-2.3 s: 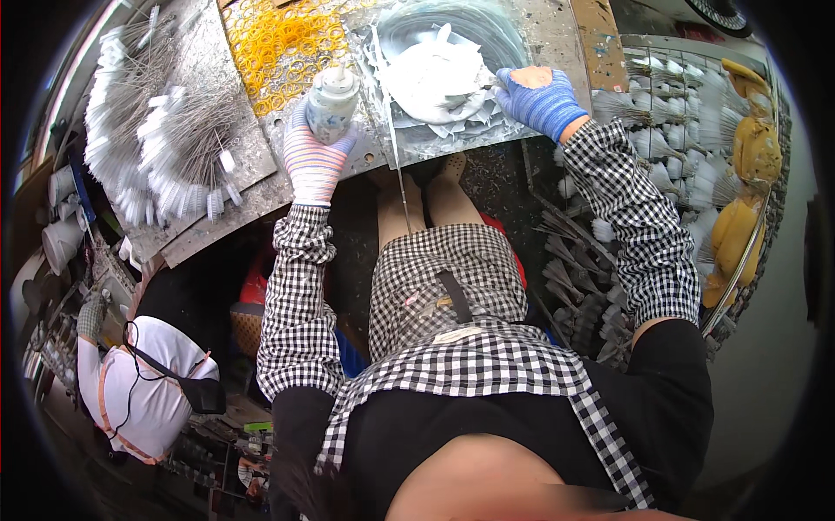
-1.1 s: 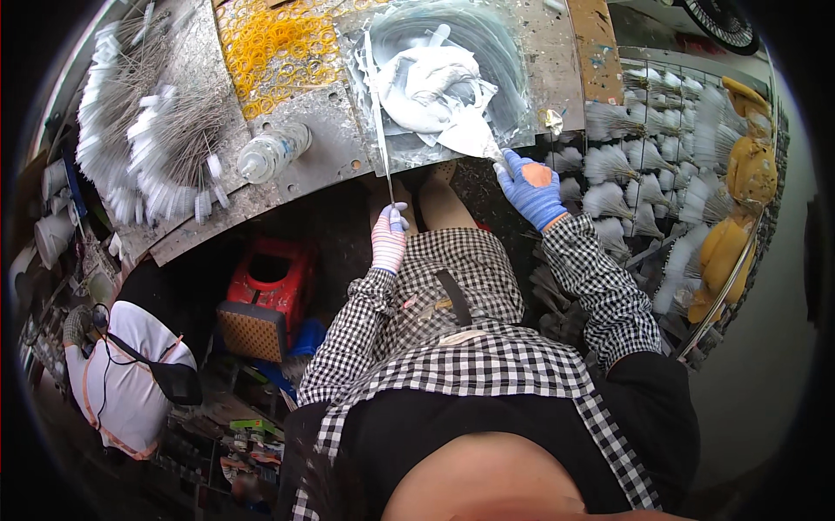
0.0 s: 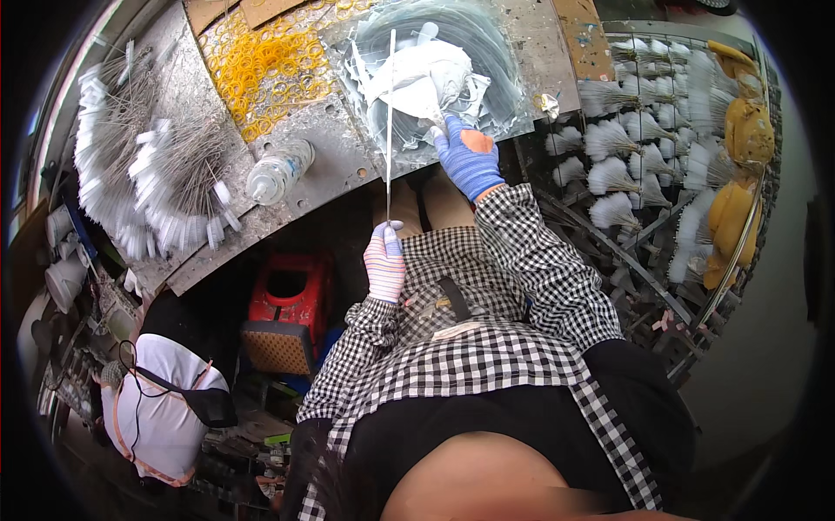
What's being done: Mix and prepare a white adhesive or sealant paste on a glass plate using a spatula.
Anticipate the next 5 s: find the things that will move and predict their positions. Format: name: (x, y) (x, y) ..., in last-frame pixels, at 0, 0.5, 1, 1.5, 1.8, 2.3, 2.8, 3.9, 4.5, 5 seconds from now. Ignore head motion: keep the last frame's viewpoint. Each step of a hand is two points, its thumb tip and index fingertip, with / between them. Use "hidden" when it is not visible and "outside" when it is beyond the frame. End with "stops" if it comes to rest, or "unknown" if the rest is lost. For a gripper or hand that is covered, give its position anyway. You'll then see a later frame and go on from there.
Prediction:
wide metal spatula: (428, 108) (463, 96) (511, 120) (507, 78) (460, 26) (454, 45) (407, 95) (434, 83) (359, 43) (412, 81)
long thin mixing rod: (390, 128) (415, 130) (417, 127) (419, 125) (409, 129) (380, 130) (408, 144) (421, 161) (422, 154) (427, 164)
left hand: (392, 228)/(402, 228) (389, 224)/(393, 217) (388, 213)/(387, 208) (399, 228)/(398, 222) (416, 226)/(416, 220) (405, 228)/(407, 221) (421, 228)/(420, 223) (397, 244)/(393, 232) (391, 244)/(386, 228) (402, 244)/(398, 231)
right hand: (442, 136)/(453, 124) (479, 116)/(490, 109) (533, 143)/(540, 132) (527, 96)/(535, 87) (495, 18)/(491, 7) (493, 33)/(495, 22) (418, 73)/(436, 61) (451, 78)/(471, 71) (375, 47)/(388, 34) (442, 85)/(445, 77)

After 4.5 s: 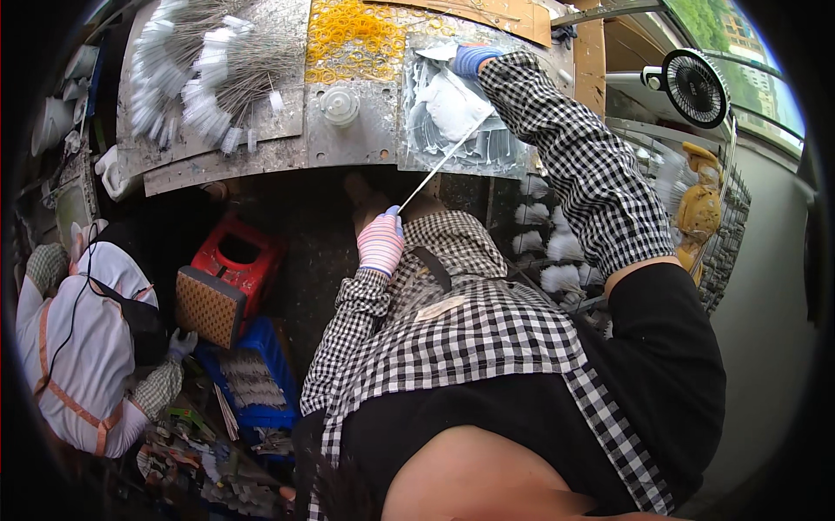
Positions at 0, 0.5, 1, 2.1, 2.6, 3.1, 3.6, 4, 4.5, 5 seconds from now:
wide metal spatula: (442, 53) (468, 100) (446, 74) (438, 67) (481, 105) (482, 125) (479, 116) (520, 158) (479, 169) (455, 137)
long thin mixing rod: (446, 158) (448, 167) (450, 168) (428, 162) (414, 169) (423, 158) (418, 145) (422, 140) (424, 137) (415, 134)
left hand: (397, 220)/(395, 206) (407, 222)/(405, 211) (410, 222)/(407, 219) (389, 223)/(384, 215) (363, 230)/(357, 226) (387, 219)/(383, 211) (387, 202)/(382, 197) (385, 200)/(380, 195) (379, 194)/(375, 188) (360, 195)/(357, 188)
right hand: (454, 63)/(464, 59) (490, 112)/(491, 108) (462, 76)/(471, 75) (453, 72)/(460, 69) (500, 110)/(511, 107) (503, 129)/(494, 143) (512, 131)/(509, 145) (543, 172)/(548, 164) (501, 189)/(504, 187) (460, 162)/(469, 163)

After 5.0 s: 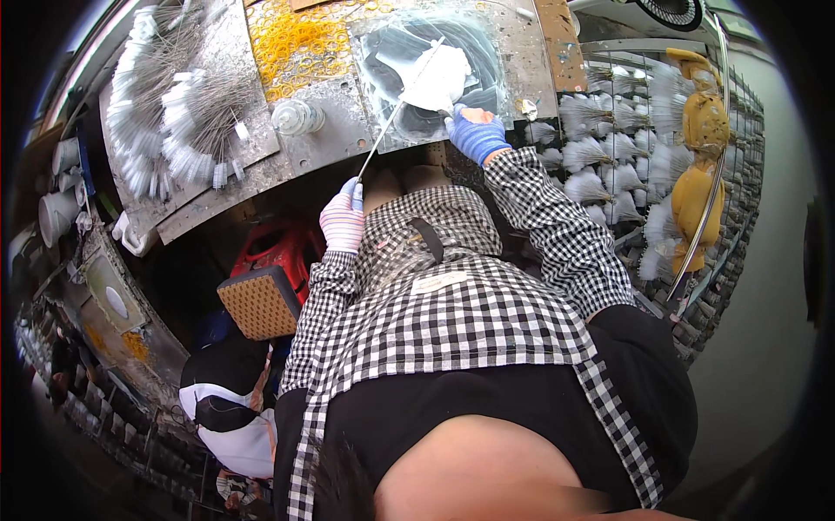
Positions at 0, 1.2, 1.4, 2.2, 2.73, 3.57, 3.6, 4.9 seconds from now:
wide metal spatula: (438, 99) (503, 113) (492, 84) (452, 48) (436, 63) (459, 47) (460, 48) (461, 58)
long thin mixing rod: (397, 108) (413, 114) (417, 117) (409, 115) (436, 109) (420, 103) stops
left hand: (360, 185)/(355, 179) (391, 194)/(385, 191) (406, 197)/(400, 193) (426, 175)/(422, 175) (433, 171)/(430, 172) (422, 167)/(420, 169) stops
right hand: (452, 122)/(462, 121) (522, 131)/(529, 125) (514, 102)/(519, 95) (480, 37)/(480, 30) (464, 61)/(470, 49) (485, 48)/(491, 51) (487, 50)/(493, 53) (483, 52)/(481, 69)

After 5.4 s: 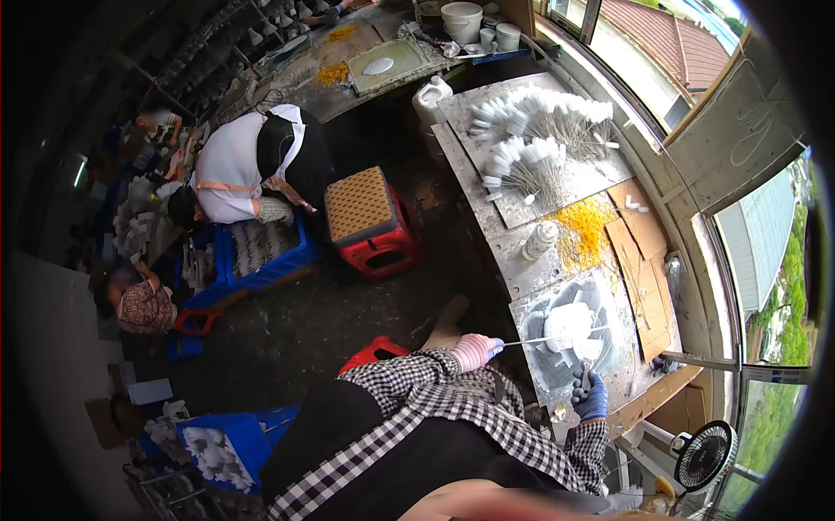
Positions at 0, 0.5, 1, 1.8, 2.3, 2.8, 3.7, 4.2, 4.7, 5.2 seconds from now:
wide metal spatula: (586, 358) (587, 356) (582, 361) (551, 409) (571, 390) (611, 316) (612, 319) (592, 341) (579, 346) (612, 332)
long thin mixing rod: (553, 337) (569, 340) (582, 354) (580, 330) (576, 327) (567, 328) (557, 318) (564, 322) (579, 338) (563, 322)
left hand: (502, 349)/(503, 346) (497, 350)/(498, 345) (492, 353)/(496, 346) (494, 335)/(495, 329) (489, 340)/(488, 335) (477, 353)/(479, 346) (472, 350)/(471, 344) (482, 355)/(482, 349) (495, 369)/(493, 365) (486, 354)/(485, 348)
right hand: (593, 374)/(579, 377) (591, 377)/(575, 377) (588, 374)/(571, 375) (538, 427)/(542, 433) (561, 413)/(560, 417) (631, 328)/(632, 328) (630, 316)/(632, 315) (609, 359)/(611, 358) (593, 357)/(596, 361) (626, 347)/(630, 343)

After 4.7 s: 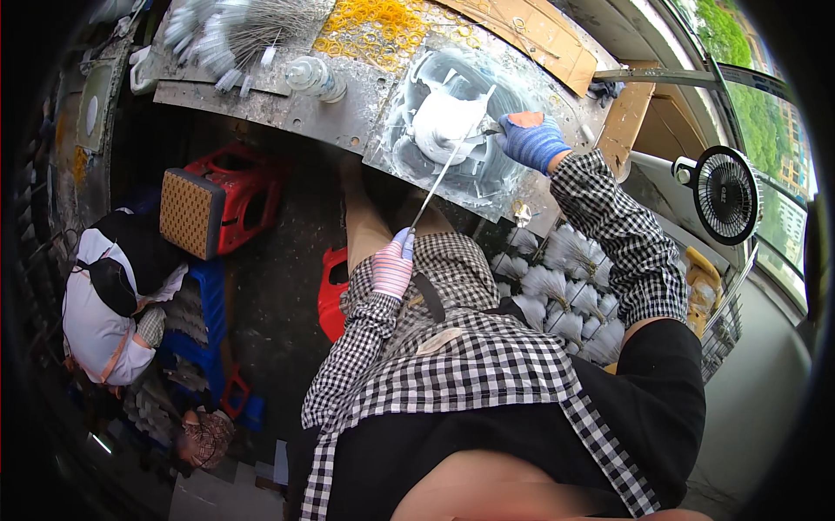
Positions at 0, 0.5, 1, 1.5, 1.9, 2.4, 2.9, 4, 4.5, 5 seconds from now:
wide metal spatula: (476, 135) (505, 89) (488, 71) (484, 60) stops
long thin mixing rod: (451, 156) (417, 148) (412, 137) (406, 154) stops
crumpled white rag: hidden hidden hidden (104, 37) (104, 37) (104, 37) (104, 37) (112, 16) (89, 98) (154, 231)
left hand: (410, 235)/(407, 229) (389, 227)/(384, 219) (398, 204)/(389, 188) (344, 236)/(333, 226) (286, 269)/(283, 261) (258, 302)/(257, 297) (237, 280)/(239, 278) (178, 227)/(183, 228) (133, 206)/(127, 199) (142, 253)/(138, 223)
right hand: (504, 134)/(514, 135) (538, 96)/(540, 87) (504, 45)/(494, 40) (435, 190)/(428, 175) (317, 240)/(308, 227) (200, 218)/(194, 206) (102, 78)/(103, 73) unknown

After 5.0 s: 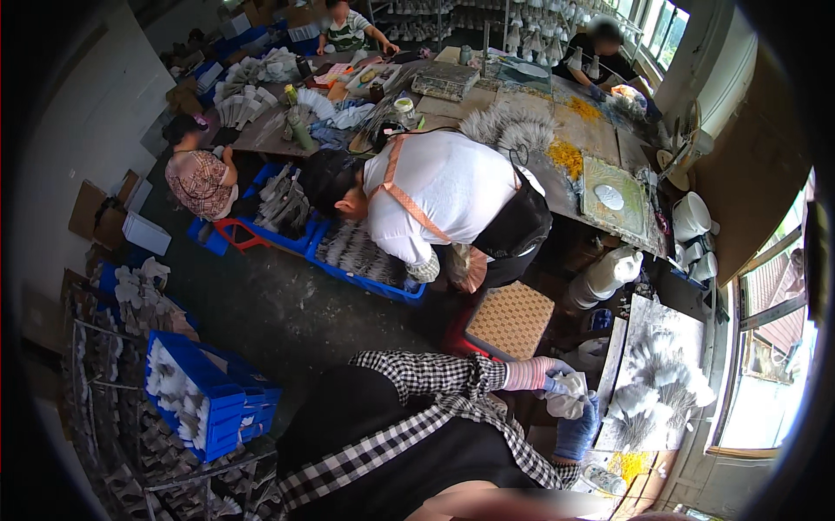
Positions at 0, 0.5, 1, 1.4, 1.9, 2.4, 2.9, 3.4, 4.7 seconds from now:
translucent plastic squeeze bottle: (601, 481) (601, 481) (601, 481) (605, 473) outside outside outside outside outside
crumpled white rag: (566, 395) (545, 492) outside outside outside outside outside outside outside
left hand: (565, 394)/(576, 375) (551, 497)/(559, 488) (558, 491)/(576, 462) (585, 469)/(600, 459) outside outside outside outside outside
right hand: (586, 400)/(586, 393) (534, 502)/(554, 498) outside outside outside outside outside outside outside

